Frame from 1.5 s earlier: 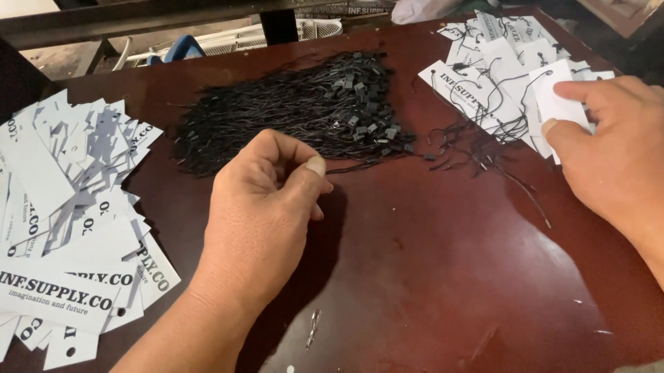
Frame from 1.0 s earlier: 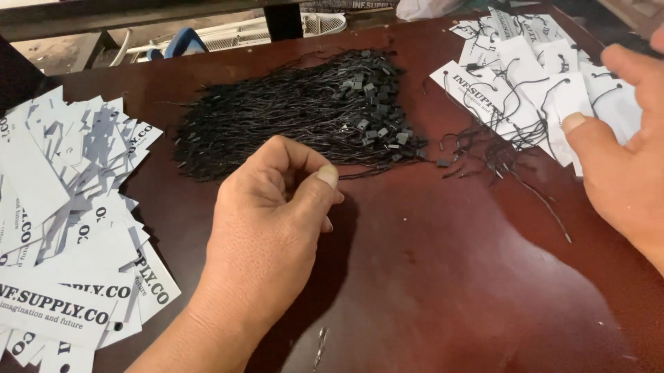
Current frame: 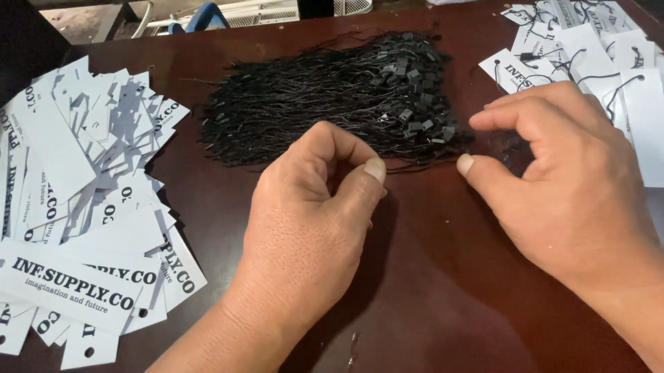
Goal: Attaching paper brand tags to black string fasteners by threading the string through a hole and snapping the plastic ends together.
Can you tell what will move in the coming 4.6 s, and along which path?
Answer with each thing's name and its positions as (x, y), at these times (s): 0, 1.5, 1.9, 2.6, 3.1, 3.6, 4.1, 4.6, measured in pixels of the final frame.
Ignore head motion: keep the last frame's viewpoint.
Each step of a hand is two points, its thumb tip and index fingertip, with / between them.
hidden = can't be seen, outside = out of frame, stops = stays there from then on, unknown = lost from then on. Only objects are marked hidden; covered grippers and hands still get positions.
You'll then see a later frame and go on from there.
black string fastener: hidden (472, 156) (450, 198) (457, 195) (463, 189) (488, 219) (475, 233) (499, 220)
left hand: (371, 168)/(375, 185) (376, 172)/(376, 187) (426, 221)/(441, 176) (435, 221)/(419, 228) (402, 196)/(403, 210) (385, 195)/(385, 203) (383, 202)/(391, 198) (389, 211)/(391, 213)
right hand: (474, 160)/(478, 127) (490, 151)/(501, 159) (467, 172)/(467, 172) (485, 159)/(484, 162) (534, 172)/(522, 171) (606, 236)/(590, 228) (586, 226)/(571, 220) (636, 236)/(619, 222)

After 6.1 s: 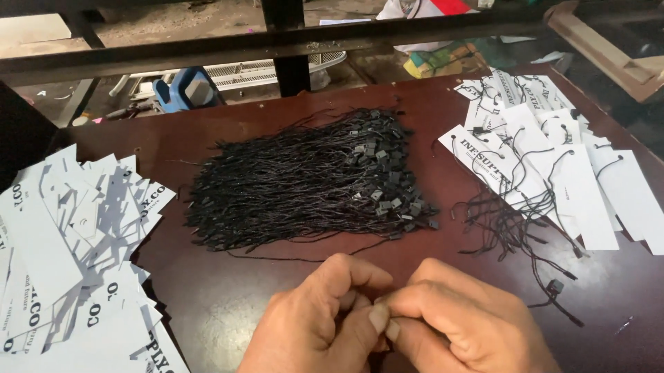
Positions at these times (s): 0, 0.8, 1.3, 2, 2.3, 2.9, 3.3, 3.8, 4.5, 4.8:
white paper brand tag: (36, 249) (36, 249) (36, 249) (27, 225) (37, 234) (148, 229) (332, 286) (416, 255) (435, 198) (435, 205)
black string fastener: (382, 309) (399, 319) (390, 307) (382, 319) (385, 319) (385, 313) (409, 282) (441, 229) (463, 180) (468, 185)
left hand: (380, 312)/(390, 291) (386, 316)/(393, 242) (344, 282)/(327, 218) (58, 216)/outside (59, 233)/(6, 249) (147, 234)/(140, 224) (313, 305)/(329, 242) (394, 287)/(436, 236) (416, 230)/(446, 179) (418, 234)/(438, 180)
right hand: (386, 314)/(385, 326) (387, 331)/(395, 344) (393, 310)/(397, 318) (393, 318)/(395, 331) (395, 318)/(393, 325) (394, 312)/(392, 319) (417, 282)/(412, 286) (440, 237)/(442, 246) (468, 187)/(464, 195) (471, 188)/(472, 196)

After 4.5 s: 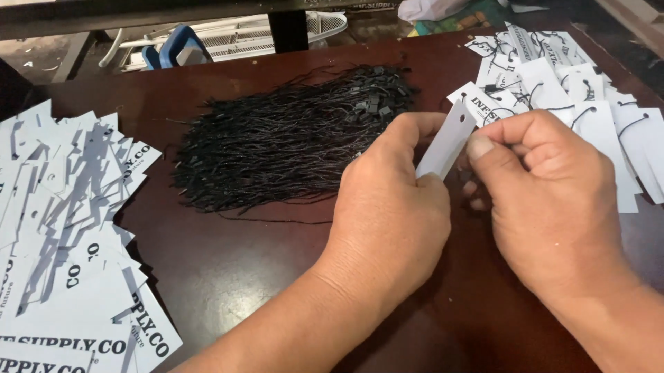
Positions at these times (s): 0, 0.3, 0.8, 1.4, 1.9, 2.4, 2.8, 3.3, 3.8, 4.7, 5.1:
white paper brand tag: (443, 148) (442, 155) (448, 173) (458, 183) (462, 192) (471, 178) (471, 230) (446, 250) (435, 259) (475, 207) (463, 210)
black string fastener: (473, 135) (478, 141) (477, 138) (477, 142) (482, 141) (475, 143) (475, 155) (459, 171) (453, 179) (467, 153) (447, 169)
left hand: (419, 186)/(455, 132) (422, 191)/(446, 133) (424, 198)/(462, 146) (425, 213)/(476, 153) (435, 222)/(484, 165) (474, 205)/(482, 162) (461, 177)/(477, 175) (451, 186)/(448, 187) (443, 178)/(427, 195) (404, 147)/(413, 165) (383, 130)/(366, 151)
right hand: (478, 142)/(473, 152) (481, 144)/(482, 152) (480, 144)/(478, 157) (480, 150)/(477, 163) (481, 146)/(478, 158) (482, 153)/(477, 173) (484, 151)/(467, 166) (467, 177)/(460, 192) (457, 194)/(453, 199) (511, 156)/(517, 148) (468, 188)/(471, 154)

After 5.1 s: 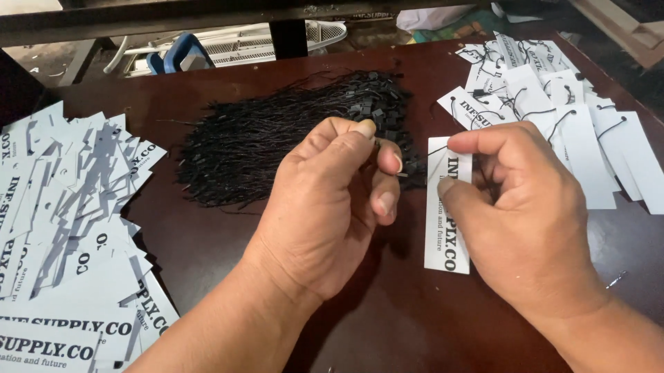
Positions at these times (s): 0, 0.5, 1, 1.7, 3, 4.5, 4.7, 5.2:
white paper brand tag: (448, 204) (497, 158) (533, 120) (507, 135) (505, 128) stops
black string fastener: (433, 166) (477, 130) (512, 103) (486, 125) (491, 126) stops
left hand: (372, 128)/(356, 147) (411, 171)/(383, 188) (442, 198)/(428, 214) (427, 225)/(451, 222) (394, 240)/(421, 245) (382, 238)/(394, 248) (382, 235)/(395, 246) (383, 235)/(396, 242)
right hand: (452, 184)/(455, 152) (491, 164)/(497, 124) (535, 142)/(528, 109) (503, 156)/(502, 115) (499, 175)/(460, 169) (445, 191)/(441, 186) (439, 191)/(447, 198) (479, 180)/(458, 180)

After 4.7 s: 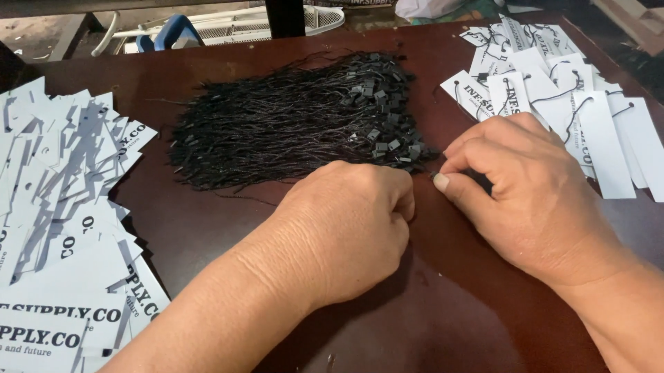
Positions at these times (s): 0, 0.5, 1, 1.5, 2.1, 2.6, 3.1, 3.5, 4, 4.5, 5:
black string fastener: hidden hidden hidden (429, 171) (442, 159) (438, 178) (503, 139) (489, 108) (451, 188) (435, 188) (438, 196)
left hand: (387, 219)/(399, 231) (389, 219)/(401, 227) (385, 213)/(404, 226) (388, 216)/(397, 228) (417, 184)/(418, 153) (425, 193)/(403, 205) (413, 174)/(402, 181) (364, 103)/(369, 118) (443, 186)/(435, 148) (422, 187)/(440, 187) (428, 185)/(438, 140)
right hand: (446, 174)/(454, 182) (488, 163)/(466, 163) (532, 159)/(504, 157) (428, 179)/(446, 180) (464, 163)/(477, 166) (465, 170)/(462, 165) (605, 113)/(603, 98) (594, 116)/(600, 97) (460, 196)/(451, 164) (438, 189)/(447, 202) (423, 207)/(433, 209)

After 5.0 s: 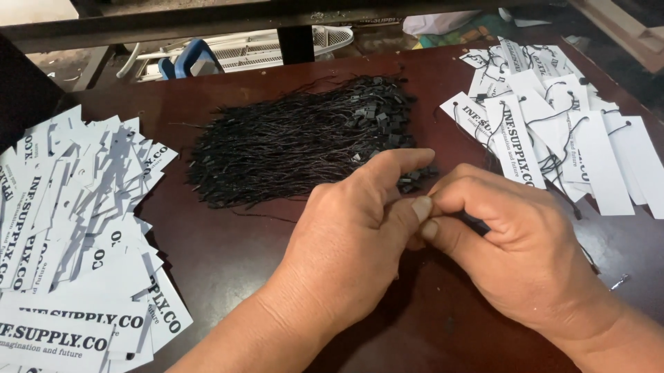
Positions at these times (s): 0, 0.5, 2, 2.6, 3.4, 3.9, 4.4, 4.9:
black string fastener: (431, 212) (424, 259) (426, 260) (426, 261) (425, 259) (425, 260) (426, 253) (440, 231)
white paper brand tag: hidden hidden hidden (84, 200) (120, 171) (215, 194) (380, 233) (413, 197)
left hand: (419, 203)/(430, 160) (225, 142)/(223, 130) (68, 174)/(50, 183) (84, 181)/(62, 196) (93, 147)/(107, 144) (218, 166)/(220, 107) (361, 209)/(373, 179) (411, 209)/(424, 210)
right hand: (418, 223)/(426, 225) (432, 204)/(435, 214) (435, 206)/(436, 215) (435, 207)/(437, 217) (435, 203)/(436, 213) (434, 205)/(435, 212) (438, 201)/(440, 204) (449, 193)/(448, 194)

